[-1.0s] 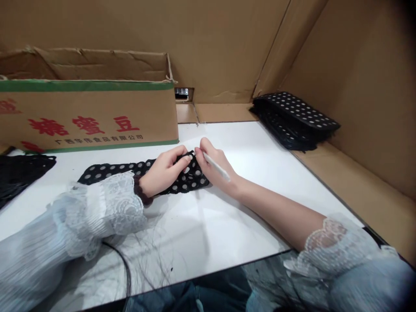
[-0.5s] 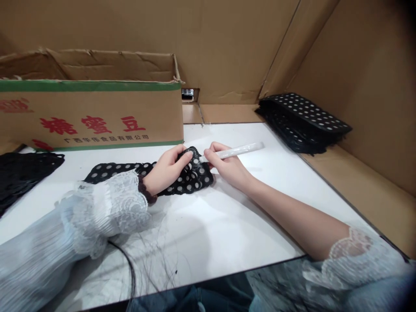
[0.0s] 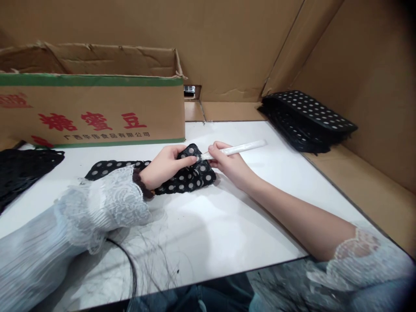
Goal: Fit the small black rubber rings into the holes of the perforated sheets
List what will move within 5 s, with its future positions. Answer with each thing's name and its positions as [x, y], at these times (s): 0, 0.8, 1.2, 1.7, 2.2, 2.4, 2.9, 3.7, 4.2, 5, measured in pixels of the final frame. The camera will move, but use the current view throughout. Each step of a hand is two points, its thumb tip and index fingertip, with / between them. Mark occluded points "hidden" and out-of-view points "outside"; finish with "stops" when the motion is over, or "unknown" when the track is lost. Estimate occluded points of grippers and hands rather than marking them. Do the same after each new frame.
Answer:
white pen-shaped tool: [233, 150] [222, 169] [234, 149] [237, 146] [235, 150] [234, 150] [237, 151] [218, 173] [236, 146] [236, 150]
right hand: [210, 146]/[218, 158] [202, 153]/[211, 158] [210, 145]/[216, 157] [208, 148]/[215, 159] [208, 150]/[216, 162] [208, 149]/[213, 160] [208, 151]/[215, 162] [202, 157]/[204, 161] [207, 147]/[213, 160] [210, 147]/[213, 160]

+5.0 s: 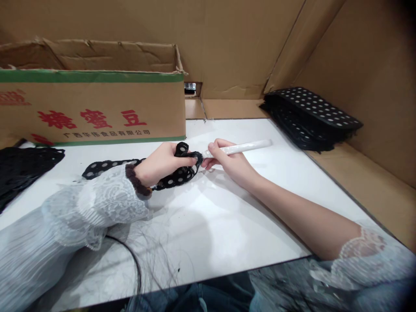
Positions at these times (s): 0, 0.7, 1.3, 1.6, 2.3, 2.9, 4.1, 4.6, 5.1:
black perforated rubber sheet: [139, 164] [141, 165] [146, 166] [144, 165] [145, 166] [142, 166] [163, 179] [140, 167] [159, 177]
white pen-shaped tool: [237, 148] [236, 155] [226, 165] [237, 155] [226, 145] stops
left hand: [199, 161]/[194, 164] [201, 163]/[202, 163] [205, 163]/[203, 159] [202, 159]/[200, 162] [189, 149]/[193, 150] [203, 164]/[200, 151] [174, 130]/[179, 136] [197, 154]/[201, 149] [155, 124]/[163, 129]
right hand: [211, 145]/[214, 158] [206, 150]/[211, 163] [206, 151]/[209, 158] [209, 147]/[217, 155] [233, 143]/[220, 138] [201, 152]/[202, 165] [200, 164]/[200, 170] [201, 159]/[205, 167] [200, 157]/[197, 163]

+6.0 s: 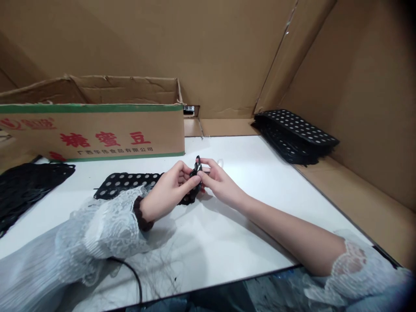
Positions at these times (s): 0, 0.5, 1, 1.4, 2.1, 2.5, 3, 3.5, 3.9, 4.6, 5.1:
black perforated rubber sheet: [149, 183] [164, 189] [146, 185] [146, 186] [163, 188] [160, 188] [173, 199] [151, 182] [148, 185] [144, 182] [158, 184]
small black rubber pieces: [162, 149] [165, 151] hidden hidden [159, 150] [142, 108] hidden hidden hidden hidden hidden
left hand: [200, 177]/[195, 177] [168, 152]/[168, 153] [194, 180]/[190, 183] [195, 179]/[192, 183] [162, 151]/[163, 152] [148, 113]/[141, 103] [195, 167]/[189, 169] [200, 192]/[198, 171] [199, 180]/[196, 178] [183, 160]/[182, 165] [152, 143]/[155, 147]
right hand: [198, 172]/[196, 162] [203, 174]/[201, 169] [193, 180]/[196, 176] [196, 175]/[194, 172] [204, 175]/[201, 169] [205, 168]/[206, 164] [209, 175]/[205, 171] [205, 178]/[206, 181] [198, 179]/[200, 180] [202, 179]/[204, 176] [209, 181]/[207, 178]

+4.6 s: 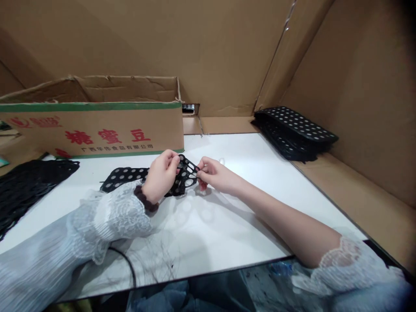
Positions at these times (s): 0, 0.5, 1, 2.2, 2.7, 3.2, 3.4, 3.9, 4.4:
black perforated rubber sheet: [143, 178] [156, 180] [145, 178] [141, 177] [157, 181] [159, 182] [170, 191] [170, 197] [149, 177]
small black rubber pieces: hidden [146, 138] hidden hidden [119, 82] hidden hidden hidden hidden
left hand: [181, 157]/[180, 162] [152, 141]/[155, 145] [184, 173]/[186, 176] [183, 163]/[182, 174] [110, 72]/[109, 84] [151, 102]/[151, 103] [180, 166]/[182, 163] [186, 174]/[182, 170] [184, 170]/[189, 167]
right hand: [198, 175]/[200, 172] [206, 178]/[204, 174] [195, 180]/[200, 179] [188, 178]/[191, 178] [195, 172]/[203, 179] [205, 175]/[201, 155] [200, 170]/[201, 166] [196, 180]/[197, 179] [195, 179]/[193, 178]

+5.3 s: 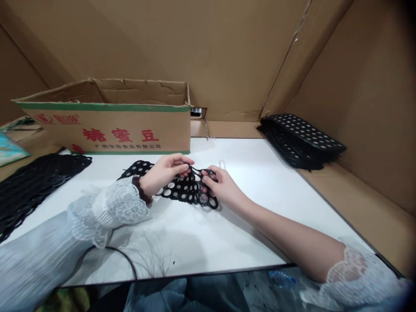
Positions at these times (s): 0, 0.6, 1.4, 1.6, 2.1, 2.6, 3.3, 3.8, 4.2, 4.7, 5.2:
black perforated rubber sheet: [170, 188] [169, 184] [157, 175] [170, 178] [173, 178] [163, 172] [152, 170] [169, 170] [169, 171] [164, 171] [184, 178]
left hand: [188, 163]/[192, 160] [139, 99]/[133, 81] [194, 178]/[193, 181] [171, 151]/[173, 154] [155, 89]/[149, 87] [201, 177]/[200, 170] unknown
right hand: [203, 177]/[205, 178] [198, 180]/[204, 183] [198, 184]/[203, 181] [200, 177]/[204, 180] [201, 175]/[204, 182] [203, 175]/[200, 175] [205, 175]/[211, 184] [207, 172]/[214, 182] [204, 172]/[202, 174] [203, 171]/[202, 174] [203, 171]/[203, 180]

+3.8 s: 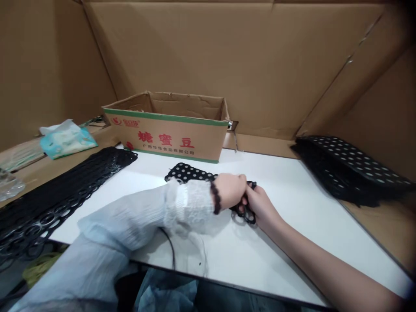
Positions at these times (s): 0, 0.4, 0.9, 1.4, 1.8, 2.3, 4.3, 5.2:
black perforated rubber sheet: [202, 177] [203, 178] [200, 178] [215, 187] [208, 174] [213, 177] [211, 187] [211, 176]
left hand: [242, 191]/[241, 186] [233, 188]/[233, 181] [226, 179]/[228, 179] [215, 169]/[217, 170] [231, 187]/[232, 183] [231, 187]/[233, 187] [154, 262]/[167, 272] [232, 196]/[229, 193]
right hand: [239, 186]/[244, 197] [236, 185]/[233, 187] [236, 185]/[234, 187] [236, 185]/[233, 192] [232, 186]/[232, 191] [234, 185]/[236, 190] [235, 186]/[230, 186] [234, 184]/[235, 189]

